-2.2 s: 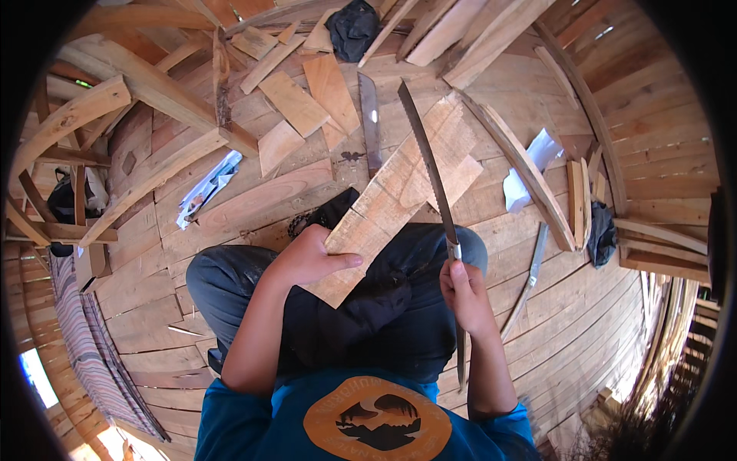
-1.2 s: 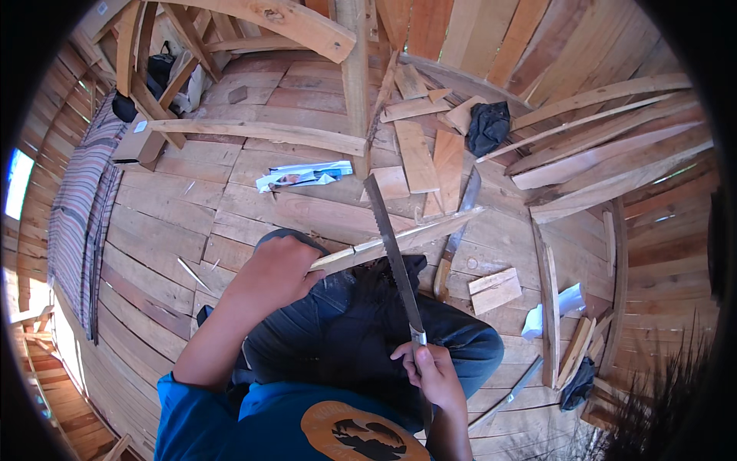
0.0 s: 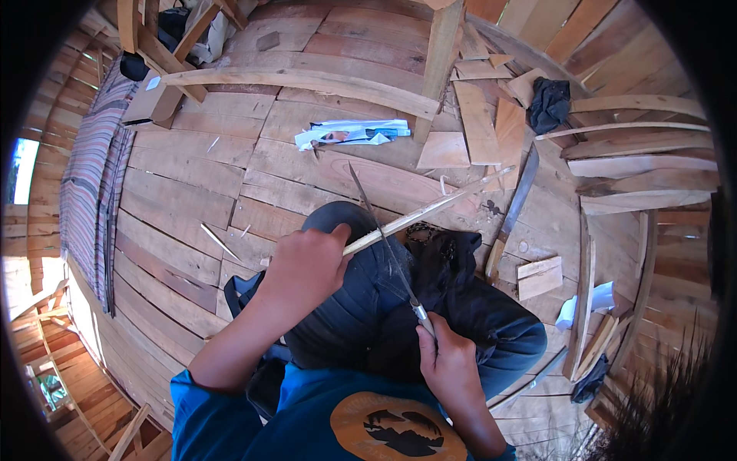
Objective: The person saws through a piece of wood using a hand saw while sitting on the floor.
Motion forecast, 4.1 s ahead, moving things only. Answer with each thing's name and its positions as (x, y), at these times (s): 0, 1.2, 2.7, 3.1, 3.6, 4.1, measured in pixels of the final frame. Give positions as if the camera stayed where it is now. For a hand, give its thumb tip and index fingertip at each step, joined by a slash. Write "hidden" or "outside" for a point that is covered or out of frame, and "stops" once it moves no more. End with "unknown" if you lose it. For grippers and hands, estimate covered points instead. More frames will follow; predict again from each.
light wooden plank with saw cuts: (409, 219) (404, 209) (386, 215) (384, 211) (393, 230) (388, 224)
hand saw with long handle: (413, 302) (415, 277) (420, 270) (423, 263) (430, 275) (432, 282)
left hand: (337, 255)/(336, 241) (349, 252)/(342, 238) (349, 242)/(340, 222) (351, 239)/(343, 216) (354, 246)/(361, 222) (359, 247)/(353, 227)
right hand: (419, 326)/(424, 320) (416, 303)/(425, 307) (423, 300)/(435, 308) (427, 295)/(436, 291) (429, 298)/(440, 302) (431, 308)/(441, 311)

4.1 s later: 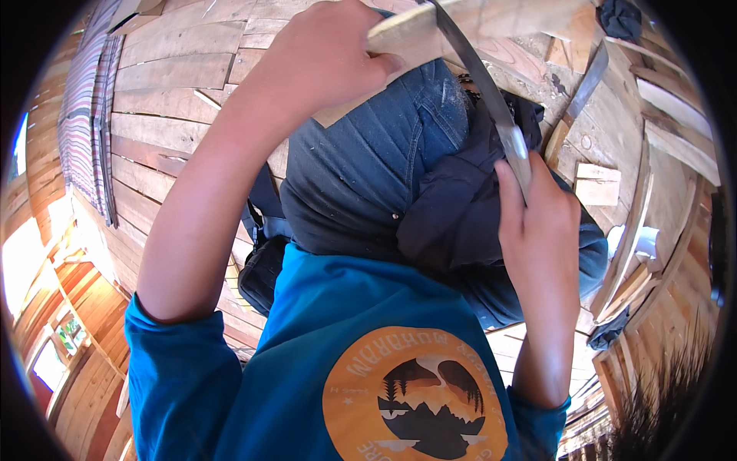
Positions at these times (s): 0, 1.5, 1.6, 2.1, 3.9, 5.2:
light wooden plank with saw cuts: (443, 32) (459, 44) (457, 44) (434, 44) (451, 34) (605, 185)
hand saw with long handle: (507, 127) (530, 158) (528, 155) (541, 173) (633, 93) (651, 301)
left hand: (397, 57)/(387, 37) (401, 62)/(404, 36) (401, 63)/(404, 36) (400, 61)/(402, 36) (389, 80)/(363, 56) (586, 180)/(604, 142)
right hand: (503, 166)/(514, 176) (525, 188)/(534, 196) (524, 186)/(533, 194) (527, 200)/(537, 210) (619, 139)/(608, 145) (594, 314)/(618, 315)

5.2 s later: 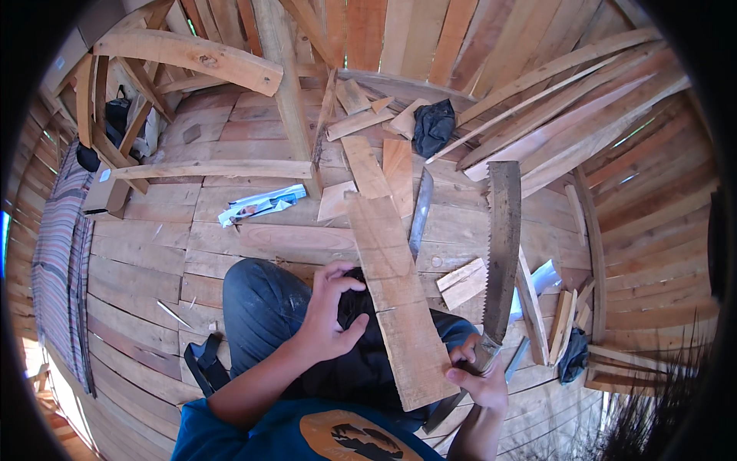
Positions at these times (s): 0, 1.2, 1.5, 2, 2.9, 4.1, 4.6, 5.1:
light wooden plank with saw cuts: (397, 300) (241, 281) (242, 284) (245, 283) (269, 278) (260, 281) (264, 276) (256, 271)
hand saw with long handle: (494, 331) (341, 313) (305, 304) (304, 307) (329, 305) (344, 315) (345, 319) (332, 284)
left hand: (366, 311)/(364, 285) (235, 287)/(234, 272) (237, 281)/(235, 261) (230, 307)/(195, 263) (256, 320)/(220, 306) (254, 316)/(216, 302) (250, 307)/(216, 290) (265, 299)/(218, 279)
right hand: (443, 372)/(469, 360) (343, 329)/(347, 337) (313, 319)/(314, 324) (312, 321)/(313, 328) (335, 320)/(330, 324) (349, 327)/(346, 329) (346, 332)/(348, 333) (337, 297)/(349, 307)

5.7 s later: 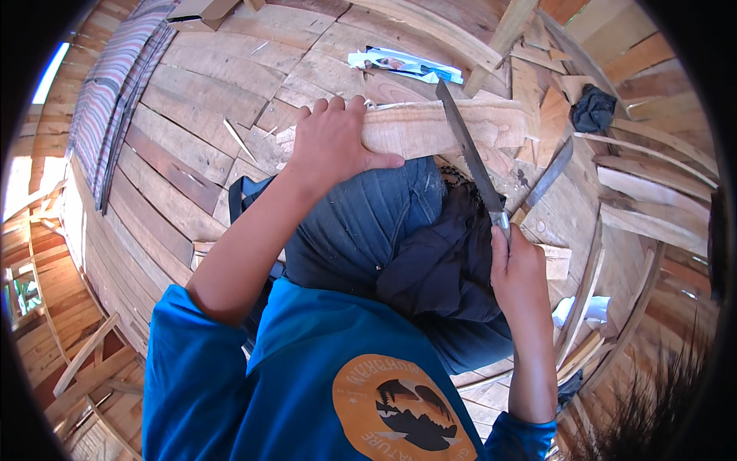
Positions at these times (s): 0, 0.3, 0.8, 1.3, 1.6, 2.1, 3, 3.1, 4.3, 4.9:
light wooden plank with saw cuts: (405, 128) (399, 127) (412, 126) (427, 141) (414, 137) (423, 140) (432, 145) (436, 141) (419, 138) (423, 148)
hand saw with long handle: (495, 209) (489, 180) (485, 195) (500, 205) (490, 181) (498, 192) (501, 206) (503, 203) (479, 206) (462, 198)
left hand: (399, 166)/(350, 106) (397, 163)/(353, 104) (414, 157)/(351, 108) (422, 167)/(372, 112) (425, 161)/(371, 106) (430, 161)/(377, 107) (436, 162)/(375, 96) (437, 162)/(377, 96) (392, 158)/(358, 114) (342, 163)/(345, 152)
right hand: (495, 225)/(501, 242) (489, 200)/(496, 219) (477, 216)/(488, 232) (494, 228)/(502, 242) (483, 204)/(493, 217) (491, 220)/(498, 232) (494, 237)/(503, 244) (496, 241)/(504, 246) (468, 225)/(473, 228) (456, 218)/(465, 229)

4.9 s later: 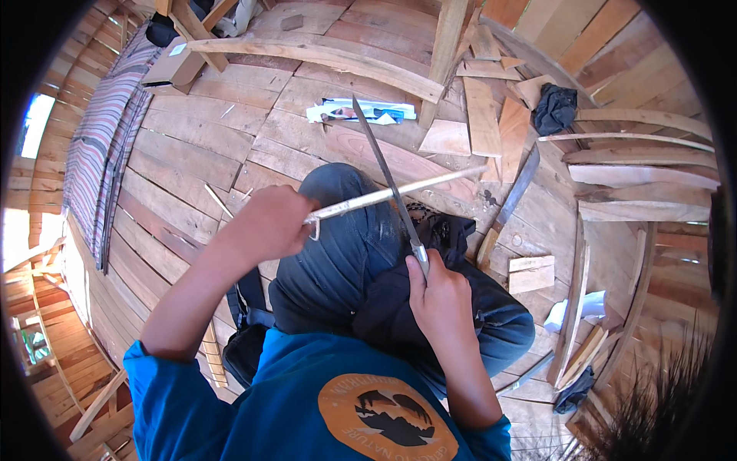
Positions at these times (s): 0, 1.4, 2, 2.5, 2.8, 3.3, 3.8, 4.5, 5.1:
light wooden plank with saw cuts: (374, 198) (375, 190) (371, 183) (372, 191) (381, 191) (456, 199) (477, 212) (471, 240) (446, 250)
hand saw with long handle: (415, 241) (418, 232) (414, 229) (411, 240) (414, 244) (483, 263) (528, 297) (544, 318) (567, 284)
left hand: (303, 226)/(305, 215) (311, 229)/(319, 211) (316, 225)/(319, 210) (314, 228)/(315, 213) (320, 228)/(318, 215) (375, 226)/(383, 213) (457, 249)/(457, 229) (452, 310)/(465, 288) (366, 214)/(362, 200)
right hand: (410, 261)/(422, 268) (417, 254)/(430, 263) (413, 250)/(427, 258) (411, 265)/(422, 267) (414, 279)/(424, 280) (474, 294)/(478, 297) (504, 308)/(505, 320) (494, 346)/(518, 344) (555, 302)/(543, 310)

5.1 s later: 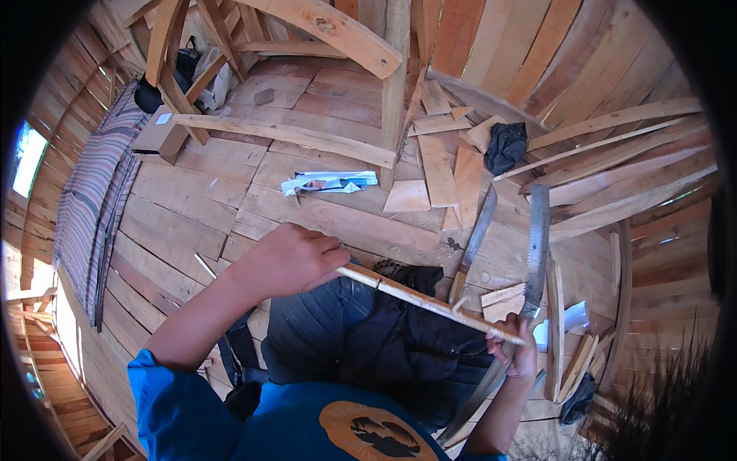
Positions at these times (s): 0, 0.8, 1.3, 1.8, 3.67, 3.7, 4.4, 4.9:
light wooden plank with saw cuts: (409, 296) (347, 244) (340, 246) (340, 246) (347, 247) (348, 251) (335, 236) (340, 235)
hand saw with long handle: (531, 304) (371, 301) (365, 292) (364, 292) (372, 300) (378, 306) (353, 270) (345, 273)
left hand: (336, 274)/(332, 263) (299, 286)/(287, 269) (305, 286)/(292, 270) (308, 286)/(293, 272) (315, 285)/(311, 267) (316, 284)/(311, 267) (312, 272)/(289, 259) (324, 261)/(283, 253)
right hand: (521, 323)/(513, 333) (373, 319)/(372, 309) (366, 312)/(369, 300) (364, 312)/(367, 300) (367, 312)/(380, 318) (370, 315)/(383, 322) (349, 286)/(364, 292) (343, 289)/(359, 296)

